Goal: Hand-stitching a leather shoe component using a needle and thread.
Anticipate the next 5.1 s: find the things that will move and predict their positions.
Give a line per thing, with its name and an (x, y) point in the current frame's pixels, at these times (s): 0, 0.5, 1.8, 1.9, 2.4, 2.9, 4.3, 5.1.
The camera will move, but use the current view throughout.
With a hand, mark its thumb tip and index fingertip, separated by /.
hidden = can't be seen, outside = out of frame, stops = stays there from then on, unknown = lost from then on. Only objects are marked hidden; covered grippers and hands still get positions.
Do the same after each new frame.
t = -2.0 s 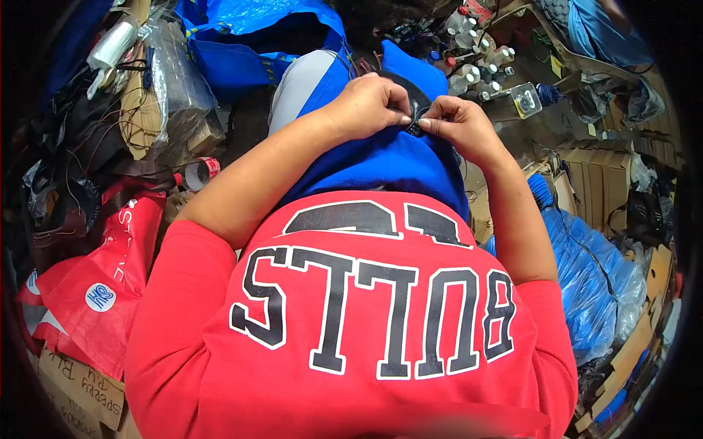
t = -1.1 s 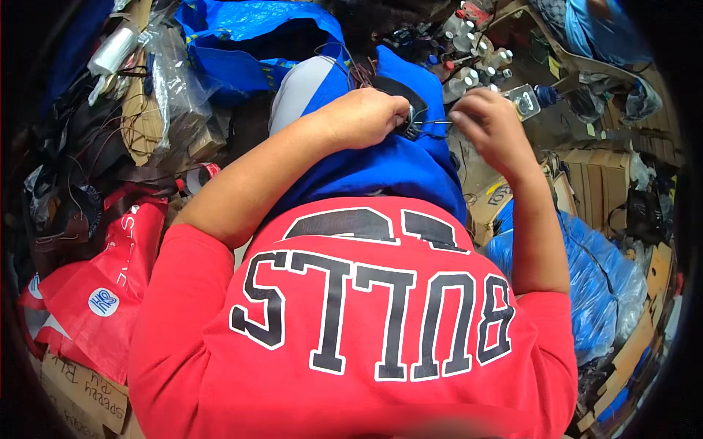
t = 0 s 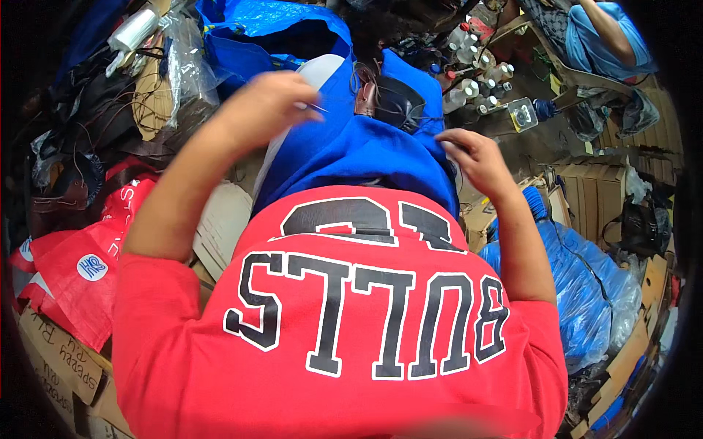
long dark stitching thread: (379, 112) (358, 95) (414, 127) (415, 128) (402, 121) (389, 99) (411, 112) (375, 99)
left hand: (307, 109)/(305, 102) (146, 30)/(147, 14) (399, 128)/(416, 124) (398, 127)/(416, 122) (386, 123)/(386, 111) (359, 69)/(358, 63) (383, 52)/(376, 76) (305, 76)/(312, 60)
right hand: (452, 144)/(447, 138) (553, 216)/(553, 211) (437, 135)/(424, 130) (438, 130)/(423, 128) (452, 118)/(431, 127) (419, 154)/(425, 138) (479, 91)/(474, 114) (477, 109)/(474, 88)

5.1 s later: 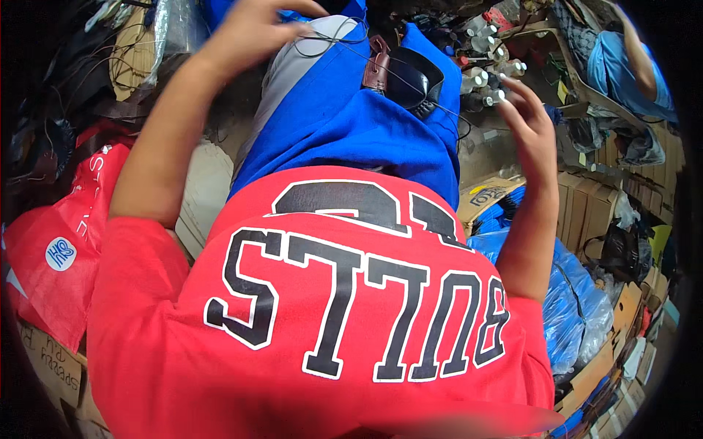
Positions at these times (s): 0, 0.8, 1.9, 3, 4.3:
black and brown leather shoe upper: (404, 77) (419, 83) (412, 70) (408, 87) (401, 80)
steel sewing needle: hidden hidden hidden (438, 127) (429, 108)
long dark stitching thread: (390, 75) (416, 93) (376, 121) (356, 101) (344, 97)
left hand: (313, 36)/(325, 20) (369, 102)/(393, 75) (352, 158)/(351, 152) (431, 108)/(423, 95) (421, 91)/(430, 96)
right hand: (499, 109)/(499, 86) (459, 118)/(460, 128) (441, 86)/(439, 97) (453, 143)/(470, 159) (436, 120)/(436, 113)

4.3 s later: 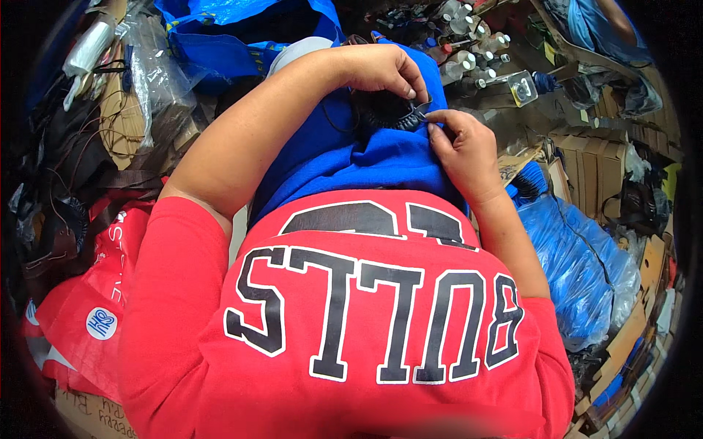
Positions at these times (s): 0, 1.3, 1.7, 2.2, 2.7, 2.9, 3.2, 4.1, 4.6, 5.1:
steel sewing needle: hidden hidden hidden hidden (370, 77) (375, 90) (392, 91) (406, 108) (410, 105) (403, 113)
long dark stitching thread: (338, 123) (341, 122) (341, 123) (339, 118) (320, 48) (304, 58) (301, 59) (304, 62) (305, 60) (304, 66)
left hand: (412, 99)/(422, 101) (414, 104)/(428, 101) (413, 104)/(426, 100) (372, 57)/(372, 53) (335, 77)/(357, 70) (362, 90)/(369, 82) (357, 92)/(379, 84) (383, 101)/(398, 100) (391, 99)/(405, 99) (391, 111)/(399, 106)
right hand: (433, 127)/(431, 119) (436, 115)/(429, 109) (439, 118)/(432, 111) (434, 121)/(431, 110) (436, 134)/(428, 117) (432, 141)/(423, 121) (431, 142)/(421, 121) (444, 127)/(424, 113) (440, 126)/(420, 112) (433, 130)/(424, 113)

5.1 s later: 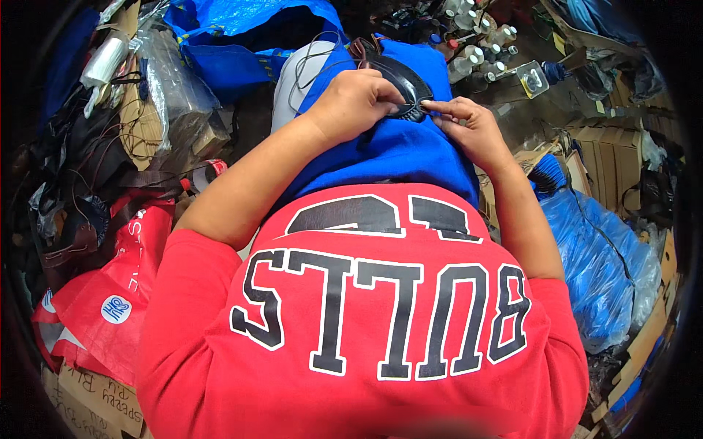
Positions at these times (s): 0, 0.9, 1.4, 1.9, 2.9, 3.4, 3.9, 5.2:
steel sewing needle: (404, 106) (408, 99) (417, 101) (426, 104) (447, 107) (441, 103) hidden hidden
long dark stitching thread: (305, 68) (307, 66) (313, 66) (315, 66) (312, 59) (314, 55) (315, 55) (330, 57)
left hand: (392, 106)/(400, 100) (394, 101)/(403, 93) (405, 97)/(402, 92) (403, 102)/(406, 91) (428, 104)/(402, 97) (417, 94)/(405, 91) (405, 98)/(405, 92) (84, 45)/(92, 30)
right hand: (436, 122)/(426, 105) (433, 117)/(425, 100) (435, 116)/(424, 99) (428, 115)/(421, 101) (476, 136)/(474, 133) (469, 101)/(461, 88) (439, 106)/(438, 103) (556, 167)/(553, 158)

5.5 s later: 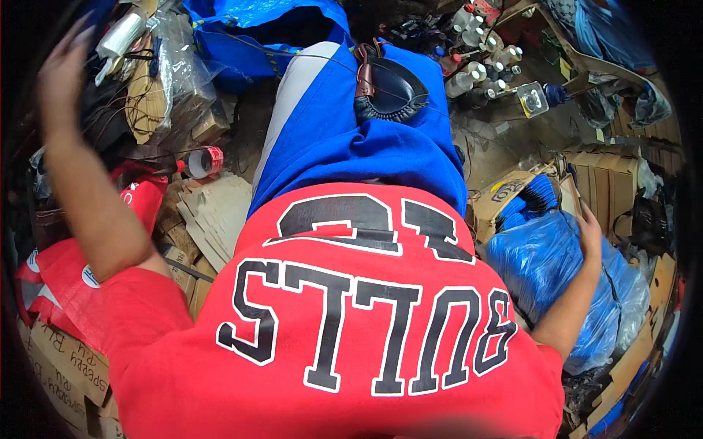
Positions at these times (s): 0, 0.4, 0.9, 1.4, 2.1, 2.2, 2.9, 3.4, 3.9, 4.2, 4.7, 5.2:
steel sewing needle: hidden hidden hidden hidden hidden hidden hidden hidden hidden hidden (462, 108) (423, 118)
long dark stitching thread: (341, 66) (424, 97) (421, 106) (418, 106) (408, 116) (407, 114) (421, 100) (423, 115) (430, 117) (421, 122) (435, 123) (314, 52)
left hand: (127, 17)/(129, 0) (410, 99)/(420, 88) (413, 103)/(413, 100) (406, 105)/(417, 104) (397, 116)/(414, 113) (399, 111)/(413, 103) (357, 37)/(368, 48) (311, 7)/(293, 36) (377, 67)/(381, 60) (422, 111)/(416, 99) (420, 108)/(412, 100) unknown
right hand: (580, 214)/(582, 201) (445, 105)/(439, 95) (430, 116)/(427, 109) (427, 122)/(423, 111) (429, 124)/(416, 117) (421, 122)/(412, 115) (537, 177)/(533, 161) (513, 199)/(522, 217) (486, 118)/(483, 113) (428, 126)/(439, 131) (467, 127)/(473, 133) (442, 131)/(434, 117)

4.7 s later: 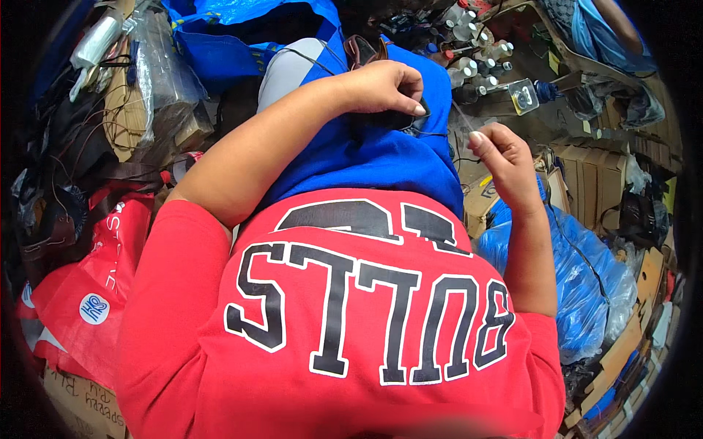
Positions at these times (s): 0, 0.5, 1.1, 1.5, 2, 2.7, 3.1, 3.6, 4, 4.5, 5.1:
steel sewing needle: hidden hidden hidden hidden hidden (385, 116) (397, 116) (403, 118) (408, 119) (405, 117) (415, 120)
steel sewing needle: (465, 120) (423, 127) (420, 124) (421, 121) (420, 120) (413, 121) (413, 120) (414, 122) (414, 121) (414, 120) (412, 114)
long dark stitching thread: (437, 134) (307, 55) (305, 54) (304, 54) (306, 54) (311, 57) stops
right hand: (469, 139)/(475, 145) (444, 142)/(436, 126) (438, 138)/(432, 127) (436, 130)/(429, 121) (427, 132)/(424, 122) (430, 141)/(420, 125) (431, 130)/(420, 122) (429, 132)/(418, 122) (427, 134)/(417, 122) (430, 138)/(420, 122) (421, 130)/(415, 117)

